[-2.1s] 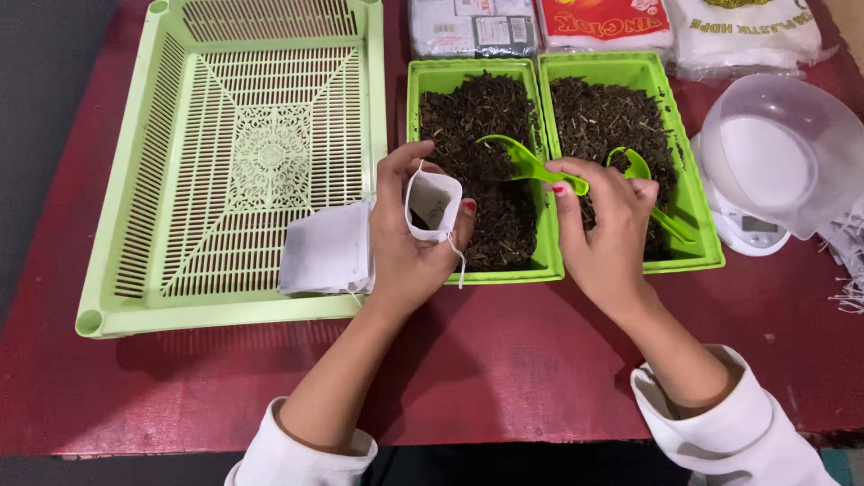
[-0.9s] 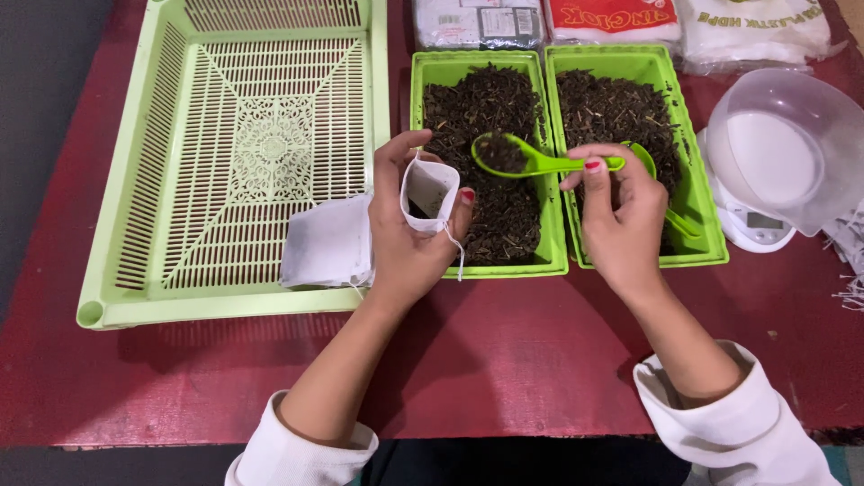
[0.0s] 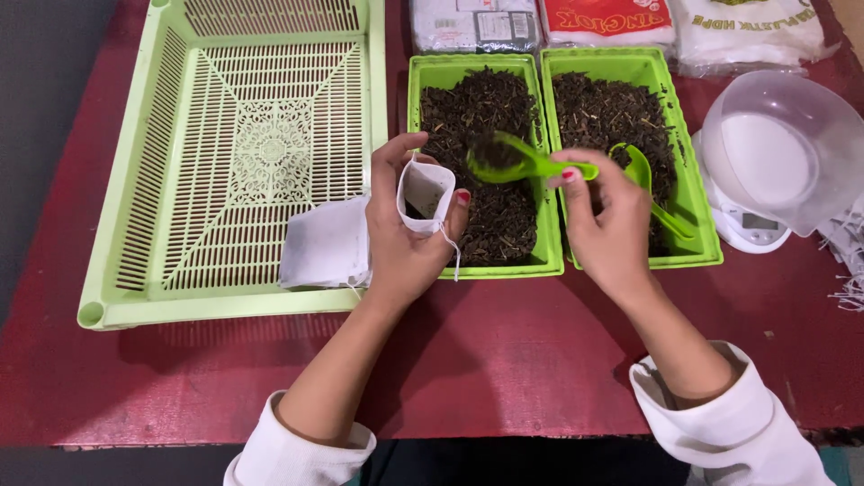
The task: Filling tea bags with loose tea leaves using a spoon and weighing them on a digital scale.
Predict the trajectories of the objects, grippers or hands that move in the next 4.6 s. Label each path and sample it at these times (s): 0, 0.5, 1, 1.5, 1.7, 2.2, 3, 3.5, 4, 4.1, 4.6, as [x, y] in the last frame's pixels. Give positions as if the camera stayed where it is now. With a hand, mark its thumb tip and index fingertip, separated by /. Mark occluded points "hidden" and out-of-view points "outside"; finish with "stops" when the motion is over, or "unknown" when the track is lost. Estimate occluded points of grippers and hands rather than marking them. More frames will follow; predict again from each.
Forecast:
green plastic spoon: [531, 163] [534, 154] [534, 151] [538, 135] [539, 131] [543, 139] [536, 163] [513, 173] stops
right hand: [582, 172]/[559, 150] [582, 171]/[561, 153] [583, 169]/[563, 148] [597, 157]/[574, 140] [592, 163]/[570, 143] [590, 171]/[564, 152] [554, 187]/[540, 179] [519, 208]/[514, 206] [521, 202]/[518, 197] stops

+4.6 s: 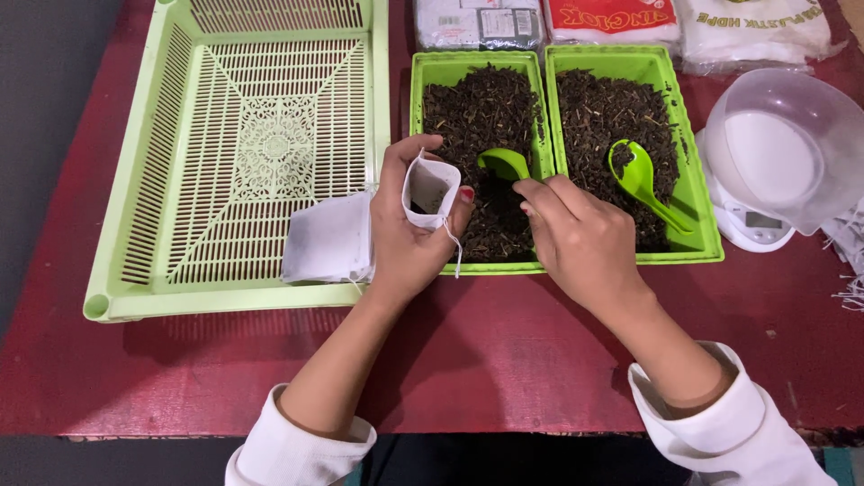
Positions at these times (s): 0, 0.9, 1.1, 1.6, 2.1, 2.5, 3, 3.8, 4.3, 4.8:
white drawstring tea bag: [431, 190] [431, 191] [432, 192] [432, 192] [433, 192] [435, 194] [432, 192] [407, 188] stops
green plastic spoon: [517, 170] [517, 169] [517, 170] [521, 173] [530, 171] [535, 169] [553, 146] [498, 236] [511, 181] [544, 189]
left hand: [465, 184]/[434, 145] [468, 184]/[436, 146] [468, 184]/[435, 146] [468, 185]/[435, 144] [465, 185]/[433, 145] [471, 187]/[437, 146] [469, 185]/[435, 144] [444, 175]/[407, 140] stops
right hand: [525, 200]/[519, 192] [526, 201]/[519, 191] [527, 201]/[520, 190] [541, 191]/[525, 181] [569, 175]/[545, 166] [583, 160]/[559, 159] [610, 142]/[584, 140] [529, 237]/[511, 241] [528, 217]/[519, 208] [548, 234]/[541, 214]

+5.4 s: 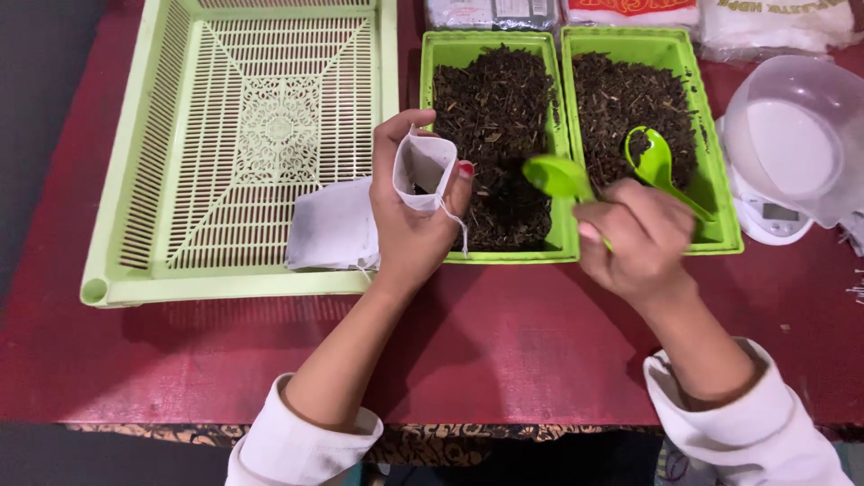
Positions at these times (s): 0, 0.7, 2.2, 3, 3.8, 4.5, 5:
white drawstring tea bag: [424, 170] [422, 173] [427, 175] [439, 173] [440, 175] [447, 178] [472, 185]
green plastic spoon: [574, 188] [540, 221] [547, 207] [539, 193] [546, 189] [565, 195] [595, 189]
left hand: [469, 162]/[430, 122] [462, 162]/[418, 120] [473, 165]/[433, 123] [480, 169]/[442, 122] [483, 171]/[447, 127] [488, 175]/[451, 129] [492, 212]/[488, 155]
right hand: [578, 223]/[576, 216] [470, 137]/[499, 167] [545, 232]/[551, 221] [562, 208]/[549, 196] [566, 211]/[549, 201] [608, 178]/[583, 184] [672, 174]/[638, 174]

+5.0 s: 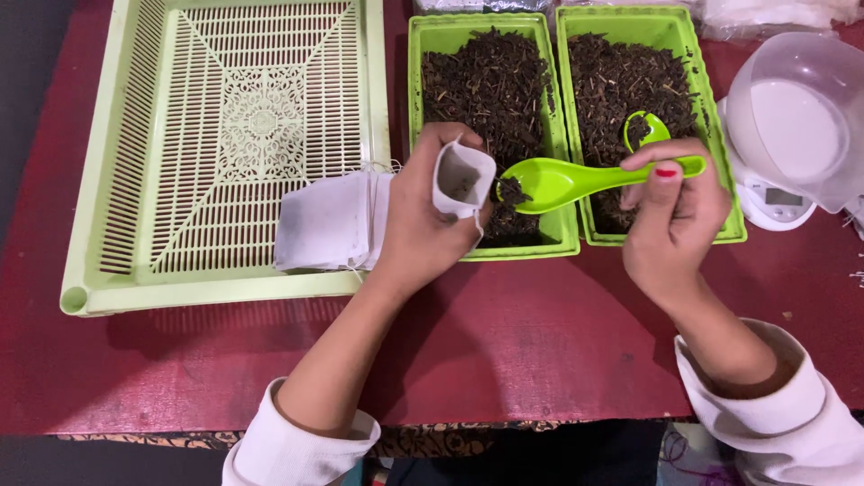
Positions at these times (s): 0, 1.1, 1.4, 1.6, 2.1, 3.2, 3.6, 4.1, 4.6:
white drawstring tea bag: [462, 180] [460, 175] [466, 181] [482, 197] [499, 222] [501, 235] [509, 245] [511, 240] [487, 196]
green plastic spoon: [590, 180] [620, 173] [620, 174] [609, 186] [605, 190] [609, 185] [607, 188] [606, 187] [637, 172]
left hand: [483, 207]/[478, 149] [486, 180]/[467, 140] [496, 187]/[482, 141] [486, 218]/[511, 157] [513, 227]/[544, 166] [517, 241]/[557, 184] [530, 245]/[568, 197] [527, 237]/[559, 197] [489, 226]/[513, 142]
right hand: [670, 163]/[635, 163] [713, 150]/[673, 153] [721, 159]/[672, 161] [706, 162]/[658, 168] [693, 145]/[647, 162] [689, 132]/[647, 154] [679, 129]/[636, 156] [678, 124]/[636, 155] [741, 139]/[693, 148]

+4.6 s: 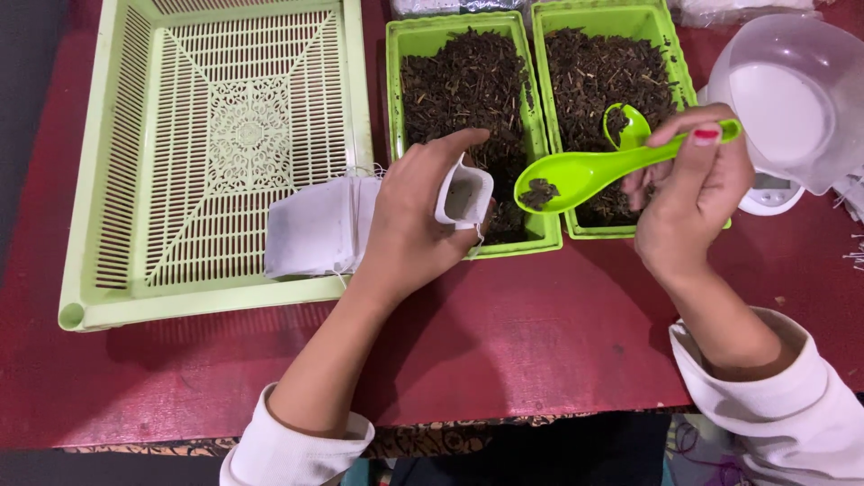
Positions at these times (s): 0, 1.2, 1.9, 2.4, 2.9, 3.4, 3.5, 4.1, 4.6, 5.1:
white drawstring tea bag: [464, 196] [462, 198] [438, 177] [381, 205] [385, 178] [370, 175] [371, 175] [395, 181] [401, 183] [403, 181]
green plastic spoon: [612, 165] [516, 213] [528, 198] [548, 189] [503, 173] [493, 209] [490, 203] [503, 175] [513, 181] [535, 158]
left hand: [469, 225]/[486, 142] [488, 226]/[484, 160] [480, 188]/[449, 133] [357, 199]/[402, 118] [432, 177]/[402, 114] [412, 155]/[350, 102] [410, 153]/[351, 104] [433, 165]/[383, 116] [438, 169]/[391, 119] [439, 168]/[393, 119]
right hand: [708, 128]/[666, 138] [497, 289]/[519, 282] [533, 283]/[532, 267] [585, 238]/[570, 216] [519, 203]/[512, 202] [517, 227]/[504, 225] [512, 219]/[497, 217] [520, 195]/[509, 189] [538, 183]/[528, 182] [552, 191]/[545, 182]

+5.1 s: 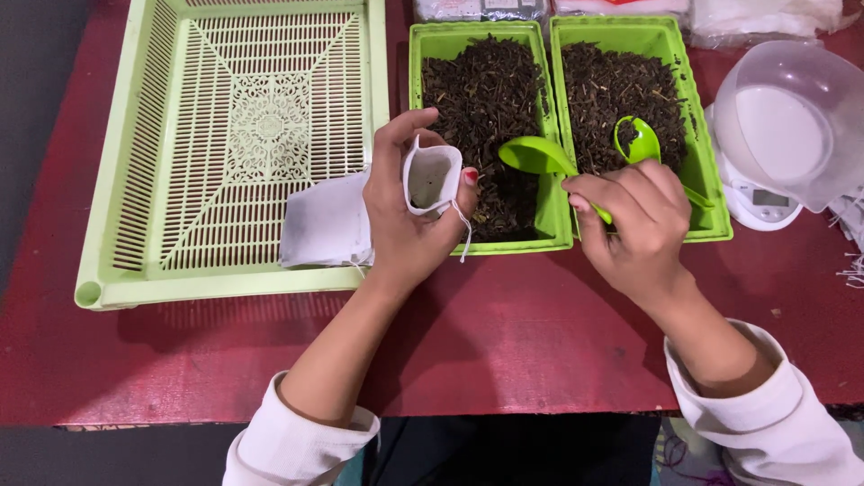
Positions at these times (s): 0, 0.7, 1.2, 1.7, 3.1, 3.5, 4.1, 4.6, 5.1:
white drawstring tea bag: [432, 178] [433, 180] [407, 171] [377, 168] [394, 169] [429, 173] [439, 177] [444, 177] [486, 190]
green plastic spoon: [556, 163] [548, 205] [521, 188] [526, 168] [523, 193] [554, 171] [560, 161] [576, 165] [561, 190]
left hand: [467, 168]/[427, 119] [469, 169]/[430, 120] [446, 153]/[388, 107] [416, 155]/[360, 109] [435, 153]/[381, 109] [468, 170]/[429, 117] [476, 174]/[443, 124] [487, 178]/[453, 125] [522, 197]/[508, 161]
right hand: [572, 196]/[564, 187] [569, 224]/[551, 213] [534, 232]/[520, 218] [539, 202]/[527, 199] [554, 186]/[534, 187] [592, 175]/[577, 173] [594, 175]/[577, 169] [621, 175]/[602, 172] [593, 245]/[582, 225]

